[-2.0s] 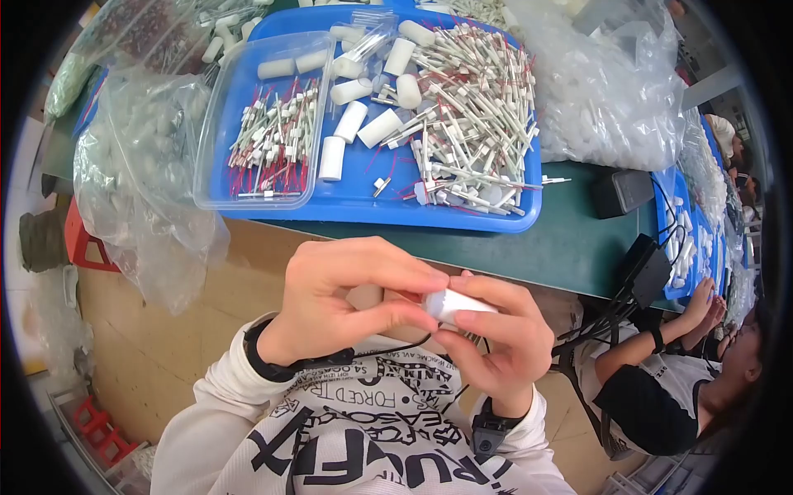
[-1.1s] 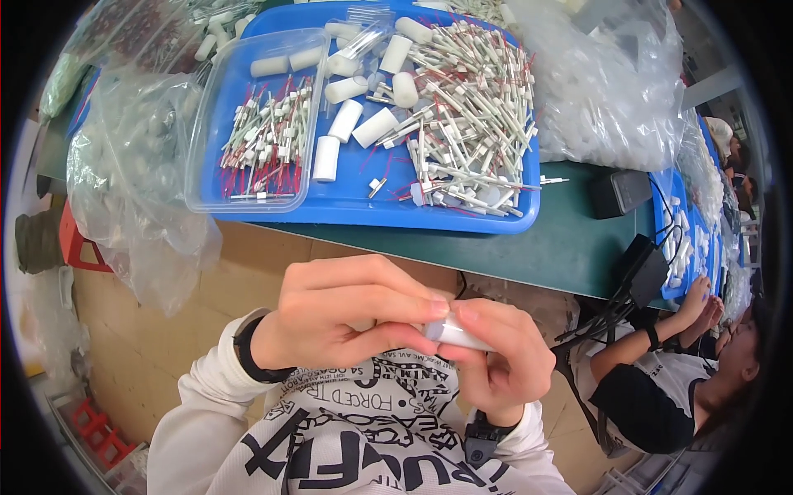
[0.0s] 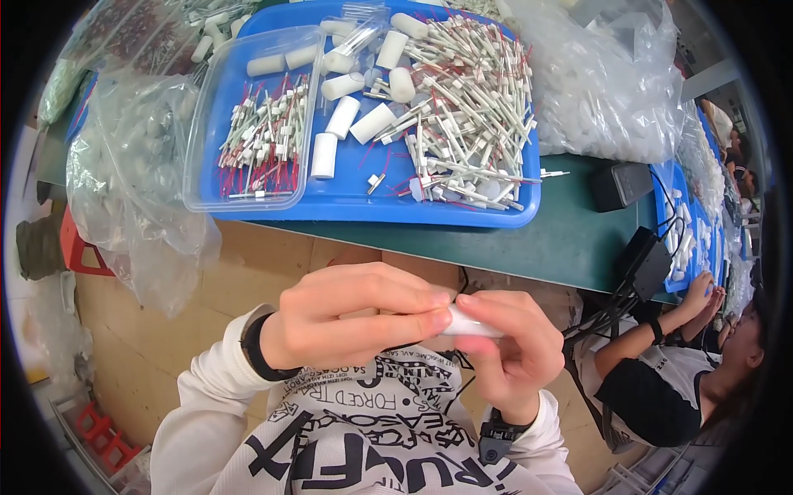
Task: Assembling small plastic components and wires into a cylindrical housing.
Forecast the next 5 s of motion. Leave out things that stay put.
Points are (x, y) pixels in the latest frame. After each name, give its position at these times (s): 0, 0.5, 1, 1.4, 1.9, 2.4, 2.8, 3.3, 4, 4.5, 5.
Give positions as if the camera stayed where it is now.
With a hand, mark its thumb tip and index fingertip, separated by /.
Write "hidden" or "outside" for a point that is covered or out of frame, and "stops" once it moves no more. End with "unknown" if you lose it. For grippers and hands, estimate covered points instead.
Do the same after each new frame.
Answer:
assembled clear cartridge with white core and cap: (468, 324) (473, 325) (463, 332) (478, 320) (478, 336) (475, 312) (490, 333) (475, 308) (469, 282) (481, 287) (499, 299)
left hand: (422, 325)/(442, 325) (433, 337)/(435, 300) (417, 334)/(437, 334) (428, 339)/(422, 308) (421, 336)/(414, 342) (425, 323)/(428, 283) (429, 323)/(442, 319) (439, 327)/(434, 283) (462, 305)/(444, 235) (485, 307)/(478, 268) (467, 325)/(463, 278)
right hand: (451, 333)/(468, 297) (449, 352)/(486, 301) (449, 340)/(461, 300) (449, 342)/(466, 300) (447, 349)/(479, 306) (450, 329)/(469, 309) (452, 341)/(487, 301) (471, 344)/(507, 315) (471, 314)/(469, 304) (527, 275)/(473, 263) (524, 266)/(493, 322)

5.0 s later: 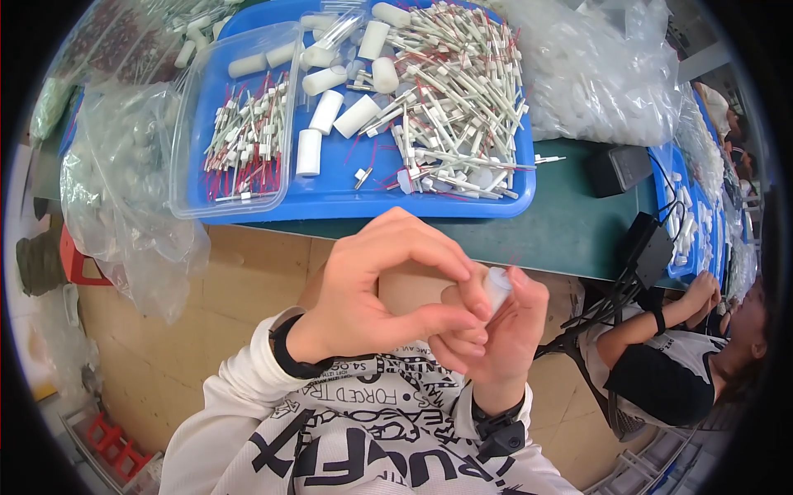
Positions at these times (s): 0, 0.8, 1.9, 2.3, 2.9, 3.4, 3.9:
assembled clear cartridge with white core and cap: (496, 292) (499, 304) (492, 301) (496, 302) (467, 284) (435, 273) (352, 277)
left hand: (462, 320)/(456, 272) (421, 285)/(421, 268) (406, 264)/(415, 262) (392, 293)/(400, 284) (421, 334)/(413, 293) (403, 314)/(377, 266) (331, 318)/(263, 275)
right hand: (520, 257)/(490, 316) (529, 257)/(493, 306) (526, 256)/(490, 296) (520, 276)/(486, 287) (509, 275)/(462, 232) (418, 291)/(436, 224) (319, 293)/(362, 209)

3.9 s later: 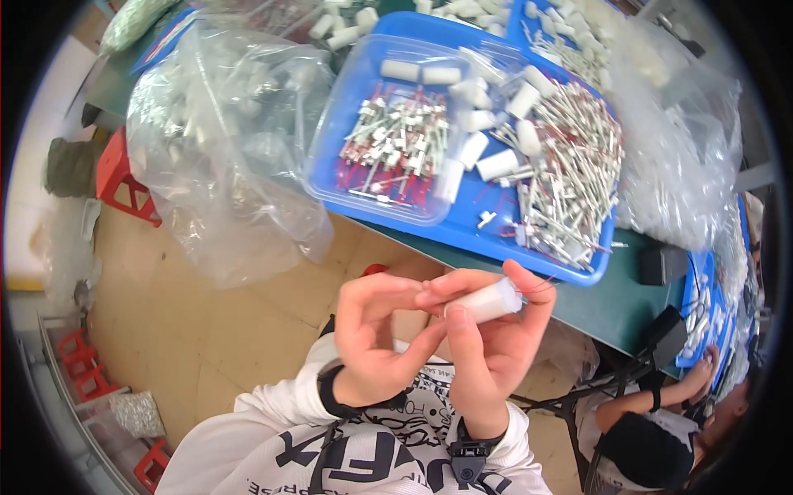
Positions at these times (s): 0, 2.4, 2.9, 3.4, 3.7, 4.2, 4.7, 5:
white heating rod with red wires: hidden hidden hidden hidden (491, 291) (426, 217) (444, 229) (451, 248)
white foam cylinder: (497, 165) (497, 165) (497, 165) (497, 165) (497, 165) (497, 165) (527, 135) (507, 181)
right hand: (455, 310)/(515, 254) (582, 186)/(587, 185) (592, 186)/(597, 182) (602, 202)/(607, 195) (547, 286)/(548, 280) (506, 165)/(510, 138) (520, 162)/(531, 136) (502, 193)/(514, 173)

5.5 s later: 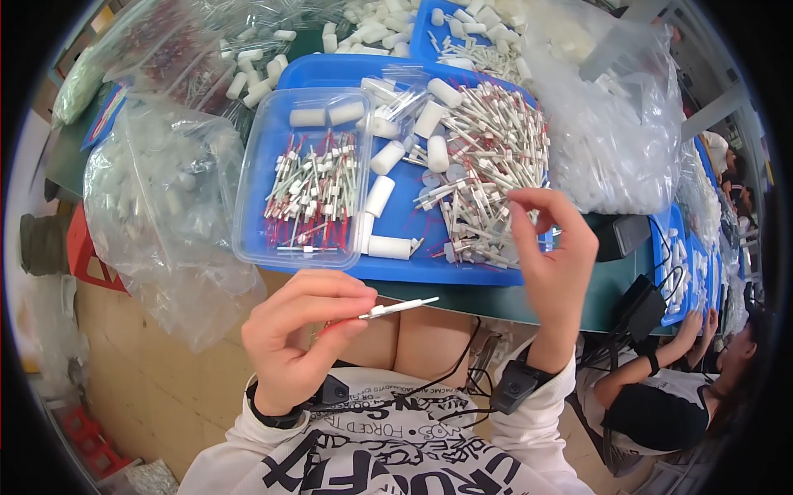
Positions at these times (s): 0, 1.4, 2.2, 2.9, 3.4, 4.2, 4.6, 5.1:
white heating rod with red wires: (394, 309) hidden (451, 325) (458, 349) (451, 352) (384, 343) (399, 297) (463, 316)
white foam cylinder: (437, 153) (437, 153) (437, 153) (437, 153) (437, 153) (437, 153) (451, 146) (534, 311)
round translucent silicone cap: hidden (512, 325) (484, 331) (476, 350) (465, 353) (380, 305) (356, 287) (416, 314)
left hand: (353, 318)/(361, 298) (458, 340)/(474, 330) (436, 340)/(471, 301) (397, 367)/(433, 327) (406, 359)/(431, 330) (379, 335)/(396, 276) (378, 304)/(390, 259) (429, 336)/(447, 285)
right hand: (519, 215)/(522, 199) (530, 334)/(511, 296) (467, 349)/(492, 310) (462, 363)/(475, 328) (454, 366)/(467, 331) (454, 200)/(458, 180) (457, 164)/(457, 141) (526, 327)/(537, 319)

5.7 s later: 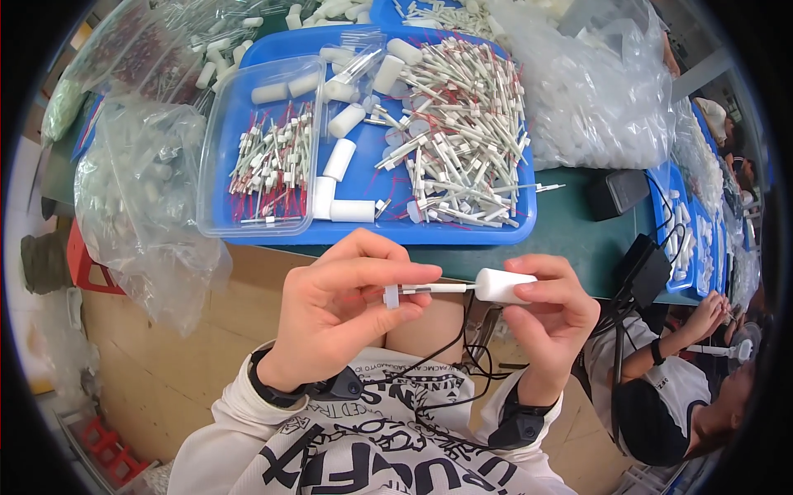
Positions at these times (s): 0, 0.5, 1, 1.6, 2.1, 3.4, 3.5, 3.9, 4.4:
white heating rod with red wires: (436, 288) (441, 292) (436, 291) (439, 292) (428, 280) (426, 254) (444, 261) (485, 271) hidden
white foam cylinder: (504, 286) (503, 293) (479, 295) (469, 295) (391, 278) (390, 260) (405, 264) (447, 273) (456, 288)
round translucent silicone cap: (392, 296) (399, 297) (409, 296) (424, 291) (348, 281) (350, 274) (361, 275) (401, 278) (414, 287)
clear plastic tube housing: hidden hidden hidden hidden hidden (476, 212) (502, 267) (514, 284) (513, 289)
left hand: (409, 311)/(429, 270) (410, 313)/(434, 273) (410, 305)/(438, 265) (418, 304)/(435, 261) (376, 304)/(376, 261) (384, 280)/(378, 252) (397, 285)/(391, 255) (435, 293)/(433, 263) (441, 301)/(446, 272)
right hand: (503, 305)/(515, 290) (500, 313)/(518, 285) (479, 316)/(497, 290) (476, 316)/(485, 285) (457, 287)/(476, 201) (496, 229)/(482, 183) (494, 275)/(498, 240) (501, 304)/(516, 275) (490, 306)/(508, 281)

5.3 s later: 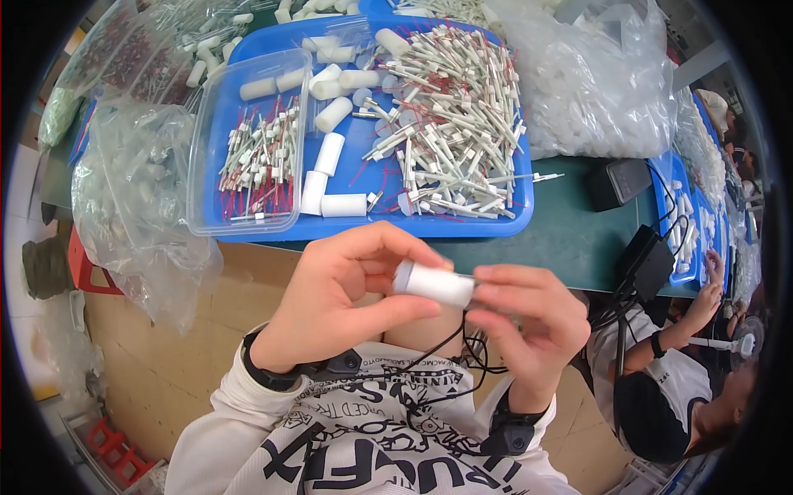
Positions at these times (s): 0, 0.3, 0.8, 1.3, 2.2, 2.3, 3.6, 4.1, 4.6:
white foam cylinder: (441, 286) (464, 292) (474, 308) (484, 312) (489, 336) (489, 339) (469, 353) (472, 348) (483, 332)
round translucent silicone cap: (403, 277) (425, 289) (437, 311) (447, 318) (458, 339) (458, 342) hidden (446, 343) (452, 320)
clear plastic tube housing: (497, 295) (491, 297) (485, 309) (490, 313) (492, 336) (492, 339) (473, 354) (476, 348) (486, 333)
left hand: (424, 303)/(437, 265) (420, 307)/(431, 263) (416, 323)/(437, 289) (421, 323)/(438, 302) (440, 349)/(448, 334) (440, 350)/(448, 335) (426, 361)/(426, 353) (424, 353)/(422, 341) (425, 328)/(437, 306)
right hand: (472, 312)/(488, 286) (468, 312)/(489, 279) (461, 330)/(485, 281) (454, 336)/(493, 291) (453, 358)/(479, 325) (451, 359)/(477, 326) (450, 353)/(460, 339) (436, 362)/(466, 319) (453, 339)/(479, 318)

